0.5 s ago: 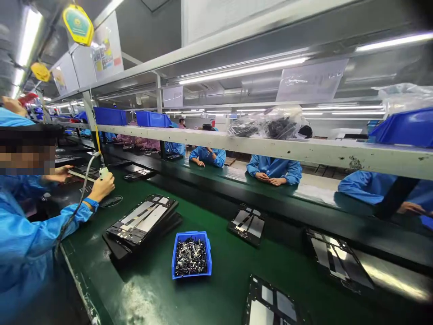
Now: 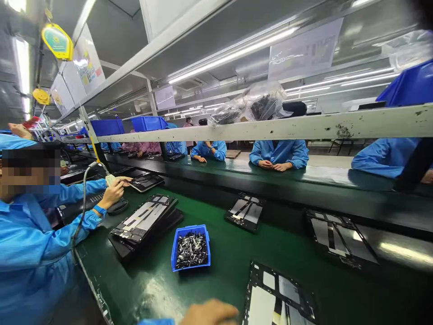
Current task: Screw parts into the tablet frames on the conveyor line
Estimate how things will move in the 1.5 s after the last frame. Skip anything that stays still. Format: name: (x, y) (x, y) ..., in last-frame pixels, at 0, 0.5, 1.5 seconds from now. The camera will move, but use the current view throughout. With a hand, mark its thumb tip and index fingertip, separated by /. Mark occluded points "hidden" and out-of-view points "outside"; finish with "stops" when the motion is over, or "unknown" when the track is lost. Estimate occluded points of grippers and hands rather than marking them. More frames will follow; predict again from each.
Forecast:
black tablet frame with silver panel: (279, 298) (280, 314) outside

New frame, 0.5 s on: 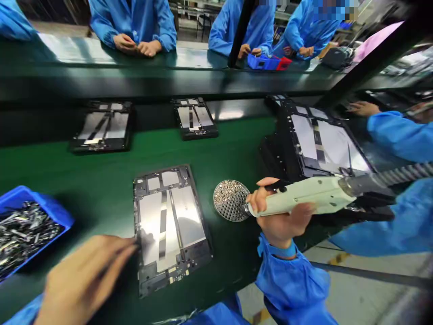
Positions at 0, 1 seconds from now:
white electric screwdriver: (304, 197) (283, 194)
black tablet frame with silver panel: (164, 201) (170, 220)
right hand: (321, 209)/(264, 186) (286, 202)/(247, 187)

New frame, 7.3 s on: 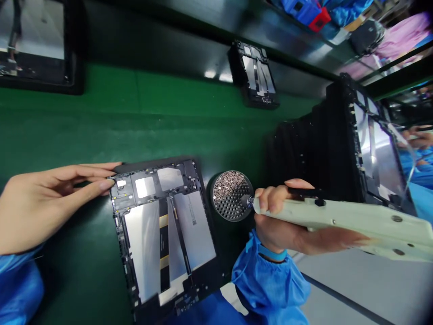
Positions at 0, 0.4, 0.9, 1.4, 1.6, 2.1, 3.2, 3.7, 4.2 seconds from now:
white electric screwdriver: (345, 224) (329, 212) (326, 214) (251, 219) hidden hidden hidden (353, 260) (323, 229)
black tablet frame with silver panel: (161, 236) (166, 239) (163, 243) (152, 263) (144, 268) (135, 278) (157, 228) hidden hidden
right hand: (371, 243)/(289, 186) (353, 226)/(278, 182) (349, 226)/(274, 186) unknown

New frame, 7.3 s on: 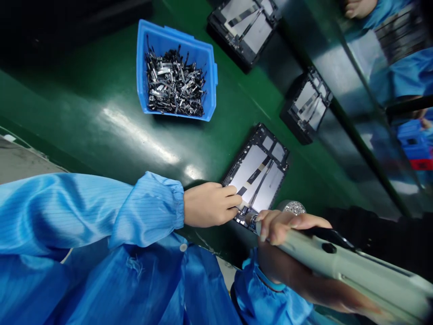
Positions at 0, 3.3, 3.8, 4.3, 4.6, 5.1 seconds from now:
white electric screwdriver: (348, 269) (408, 254) (416, 245) (399, 236) (409, 248) outside
black tablet frame with silver panel: (257, 176) (250, 179) (252, 186) (256, 186) (252, 187) (256, 185)
left hand: (232, 214)/(227, 212) (266, 121)/(260, 126) (261, 126)/(251, 126) (260, 126)/(251, 128) (257, 127)/(248, 125) (280, 215)/(273, 200)
right hand: (368, 295)/(296, 226) (430, 269)/(356, 220) outside/(367, 214) (417, 246)/(350, 208) outside/(361, 213) outside/(399, 227)

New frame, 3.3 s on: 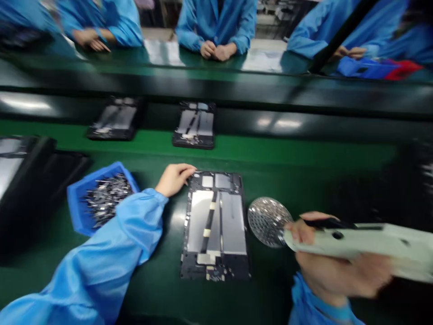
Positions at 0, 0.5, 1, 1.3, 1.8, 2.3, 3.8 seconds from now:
white electric screwdriver: (365, 246) (341, 240) (328, 234) (346, 243) (350, 265) (329, 275) (178, 168)
black tablet frame with silver panel: (215, 224) (216, 230) (217, 228) (218, 230) (218, 231) (217, 232) (204, 238)
left hand: (195, 172)/(198, 174) (191, 180)/(190, 180) (190, 181)/(189, 182) (190, 181)/(189, 180) (246, 254)/(239, 238) (235, 241)/(233, 240) (189, 184)/(194, 186)
right hand: (385, 261)/(310, 222) (363, 249)/(301, 217) (340, 242)/(289, 216) (388, 266)/(300, 216) outside/(306, 230) (358, 292)/(285, 242) (172, 167)/(169, 167)

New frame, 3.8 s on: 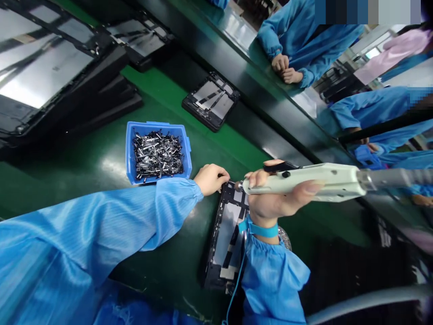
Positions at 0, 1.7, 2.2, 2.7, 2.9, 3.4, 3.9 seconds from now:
white electric screwdriver: (308, 182) hidden hidden outside outside (374, 304) (373, 302)
black tablet frame with silver panel: (229, 235) (261, 140) (259, 127) stops
black tablet frame with silver panel: (211, 100) (211, 100) (203, 89) (193, 73) (199, 171) (207, 201) (211, 201)
left hand: (227, 179)/(229, 183) (257, 114)/(246, 114) unknown

